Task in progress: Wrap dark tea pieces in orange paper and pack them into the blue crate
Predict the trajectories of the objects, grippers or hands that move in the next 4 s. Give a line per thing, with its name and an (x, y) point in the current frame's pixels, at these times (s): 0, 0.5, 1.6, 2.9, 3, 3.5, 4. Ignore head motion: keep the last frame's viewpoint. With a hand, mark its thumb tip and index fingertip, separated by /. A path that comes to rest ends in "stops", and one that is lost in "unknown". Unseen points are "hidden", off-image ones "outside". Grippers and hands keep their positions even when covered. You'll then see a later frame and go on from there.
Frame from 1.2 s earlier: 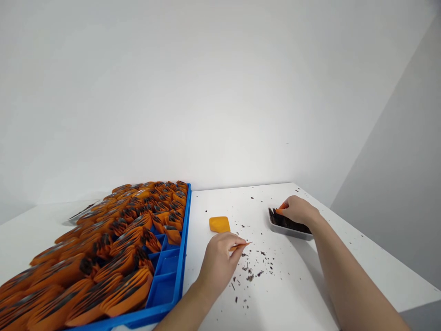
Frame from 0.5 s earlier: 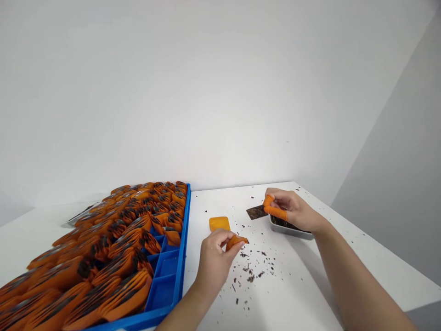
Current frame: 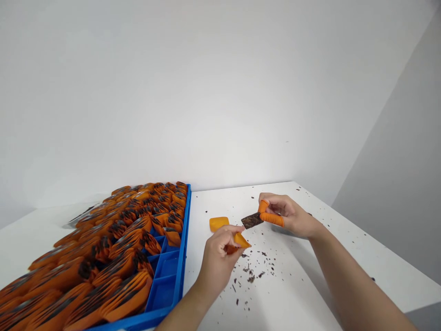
orange paper wrapper: (239, 241) (231, 239) (245, 247) (233, 245) (233, 245) (232, 244) (226, 244)
flat dark tea piece: (252, 221) (250, 228) (248, 206) (241, 234) (241, 236) (232, 239) hidden
left hand: (243, 245)/(234, 253) (247, 242)/(236, 228) (249, 246)/(249, 250) (245, 248)/(234, 230) (244, 247)/(235, 231) (237, 242)/(233, 236) (229, 246)/(231, 241)
right hand: (260, 216)/(267, 220) (258, 223)/(263, 226) (258, 201)/(261, 209) (254, 221)/(257, 229) (253, 224)/(256, 232) (242, 236)/(246, 238) (234, 240)/(234, 241)

